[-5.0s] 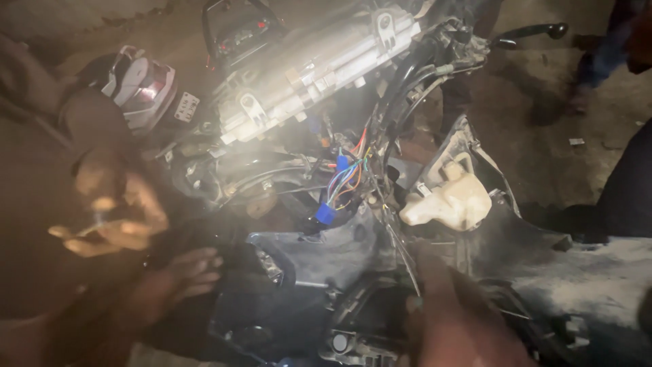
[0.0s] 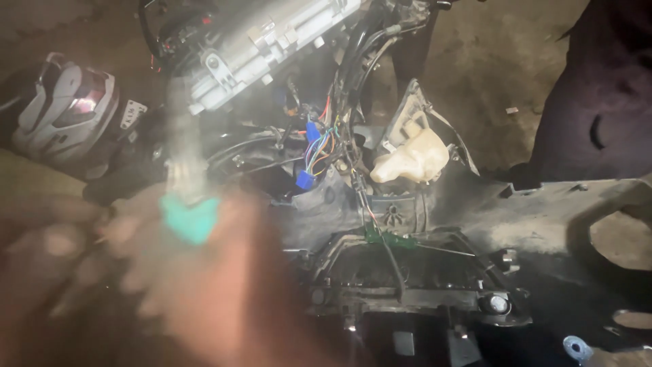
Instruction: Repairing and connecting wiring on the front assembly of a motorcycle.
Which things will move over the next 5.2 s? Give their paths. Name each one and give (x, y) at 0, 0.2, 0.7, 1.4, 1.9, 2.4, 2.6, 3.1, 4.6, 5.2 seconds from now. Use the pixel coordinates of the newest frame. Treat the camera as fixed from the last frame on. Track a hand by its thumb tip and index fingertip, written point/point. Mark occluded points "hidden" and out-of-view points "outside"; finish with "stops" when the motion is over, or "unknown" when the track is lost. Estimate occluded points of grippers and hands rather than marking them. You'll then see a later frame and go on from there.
wire stripper with teal handles: (189, 216) (313, 165) (394, 186) (404, 215) (363, 214) (353, 201) (352, 185) (386, 222) (284, 270) (279, 266)
short yellow-orange wire: hidden (197, 203) (250, 144) (299, 141) (280, 139) (275, 134) (281, 136) (277, 145) (102, 235) (96, 243)
left hand: (58, 262)/(72, 252) (142, 236)/(152, 226) (194, 118)/(208, 128) (297, 148)/(315, 122) (264, 148)/(279, 152) (264, 145)/(275, 144) (270, 148)/(277, 143) (273, 160)/(283, 160) (70, 256)/(106, 240) (72, 272)/(106, 251)
right hand: (176, 238)/(171, 226) (249, 176)/(252, 158) (325, 183)/(336, 156) (399, 249)/(385, 152) (357, 260)/(344, 155) (349, 239)/(329, 140) (356, 224)/(336, 137) (331, 224)/(344, 209) (150, 341)/(169, 290) (169, 326)/(188, 283)

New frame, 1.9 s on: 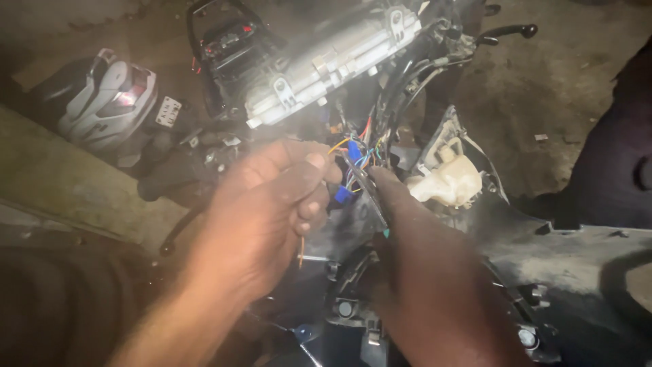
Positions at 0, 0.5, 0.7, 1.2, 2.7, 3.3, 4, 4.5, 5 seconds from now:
wire stripper with teal handles: (384, 226) (374, 213) (374, 197) (403, 236) (298, 277) (293, 273) (412, 199) (390, 240) (412, 299)
short yellow-orange wire: (329, 154) (323, 148) (328, 150) (324, 158) (165, 230) (157, 236) (186, 245) (294, 273) (310, 184)
left hand: (315, 162)/(325, 165) (312, 158)/(321, 157) (317, 161)/(322, 156) (320, 172)/(328, 173) (137, 247)/(167, 235) (136, 261)/(165, 245) (164, 266)/(192, 256) (275, 278)/(287, 276) (303, 195)/(312, 195)
right hand: (387, 274)/(383, 172) (382, 253)/(371, 157) (389, 239)/(376, 154) (363, 236)/(375, 222) (202, 333)/(213, 285) (214, 320)/(227, 280) (351, 212)/(338, 215) (322, 254)/(331, 255) (384, 247)/(392, 235)

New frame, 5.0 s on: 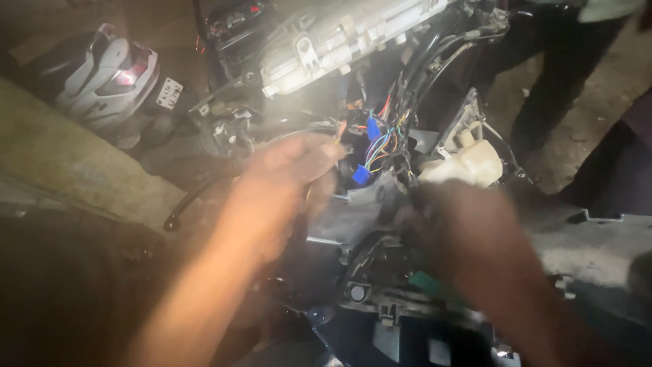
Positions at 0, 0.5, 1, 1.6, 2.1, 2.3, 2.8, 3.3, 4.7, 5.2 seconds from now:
short yellow-orange wire: (338, 138) (382, 112) (394, 110) (388, 92) (393, 86) (396, 83) (394, 86) (388, 93) (396, 84) (399, 82)
left hand: (331, 148)/(338, 150) (373, 112)/(379, 105) (389, 115)/(399, 110) (396, 96)/(397, 90) (403, 95)/(403, 88) (413, 86)/(414, 80) (405, 91)/(408, 81) (404, 93)/(404, 85) (409, 89)/(410, 85) (411, 87)/(411, 81)
right hand: (405, 213)/(412, 202) (404, 129)/(410, 125) (414, 115)/(415, 110) (414, 93)/(418, 68) (423, 85)/(427, 63) (425, 83)/(428, 61) (431, 88)/(425, 84) (411, 100)/(413, 101) (421, 89)/(424, 82) (441, 102)/(436, 90)

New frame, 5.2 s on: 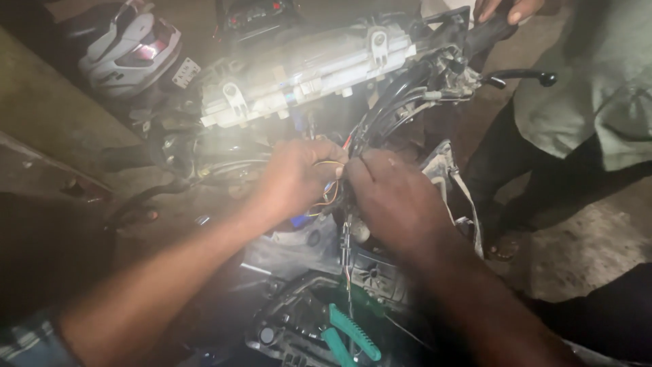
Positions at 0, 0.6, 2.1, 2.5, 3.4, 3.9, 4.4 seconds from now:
short yellow-orange wire: (328, 162) (331, 164) (330, 161) (334, 164) (342, 168) (331, 173) (330, 161)
left hand: (340, 169)/(345, 161) (343, 169)/(347, 164) (343, 166)/(349, 166) (341, 168)/(346, 162) (331, 165)/(337, 156) (309, 163)/(314, 170) (311, 159)/(322, 167)
right hand: (364, 190)/(359, 178) (363, 185)/(362, 178) (352, 174)/(362, 172) (355, 188)/(360, 177) (357, 170)/(345, 171) (345, 180)/(329, 175) (345, 172)/(341, 181)

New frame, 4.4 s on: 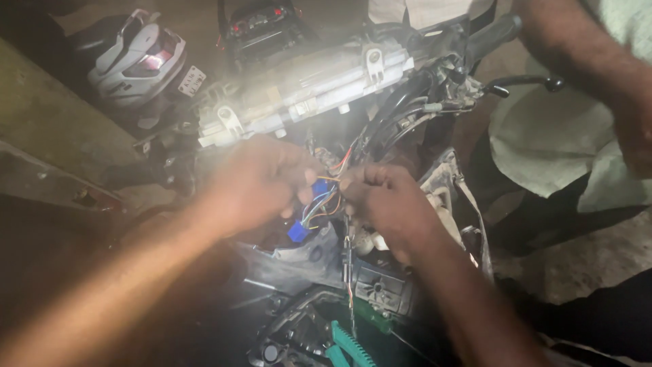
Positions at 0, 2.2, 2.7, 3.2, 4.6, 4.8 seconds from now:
wire stripper with teal handles: (342, 346) hidden (418, 296) hidden (397, 240) (399, 238)
short yellow-orange wire: (327, 178) (324, 193) (388, 188) (396, 179) (384, 182) (385, 179)
left hand: (307, 178)/(318, 185) (303, 222)/(323, 201) (382, 189)/(385, 177) (380, 184)/(388, 178) stops

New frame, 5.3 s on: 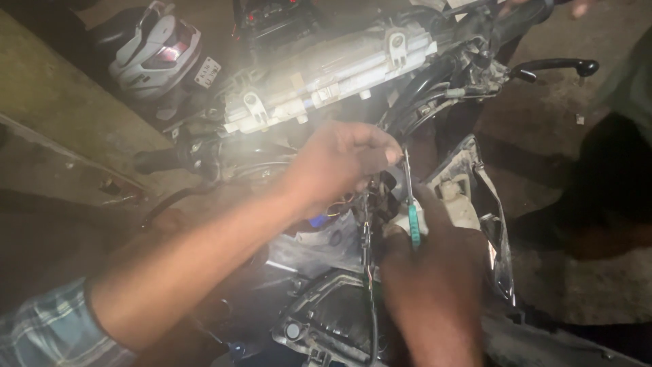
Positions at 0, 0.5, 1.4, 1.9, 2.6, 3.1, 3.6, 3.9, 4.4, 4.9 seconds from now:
wire stripper with teal handles: (413, 212) (408, 215) (403, 197) (417, 195) (418, 202) (418, 203) (426, 196) (425, 200) (421, 203) (482, 177)
short yellow-orange wire: (398, 156) (401, 153) (396, 140) (401, 142) (399, 148) (399, 147) (401, 146) (398, 149) (386, 154) (387, 141)
left hand: (397, 157)/(399, 158) (396, 156)/(397, 155) (383, 145)/(386, 142) (392, 146)/(394, 145) (393, 153)/(400, 153) (398, 148)/(398, 151) (396, 150)/(401, 151) (393, 152)/(395, 155) (402, 176)/(394, 163) (408, 170)/(391, 154)
right hand: (394, 238)/(418, 192) (384, 230)/(380, 225) (383, 205)/(394, 171) (396, 211)/(412, 161) (395, 210)/(387, 202) (395, 208)/(406, 190) (416, 227)/(428, 187) (399, 212)/(402, 200) (395, 220)/(400, 187) (463, 187)/(477, 171)

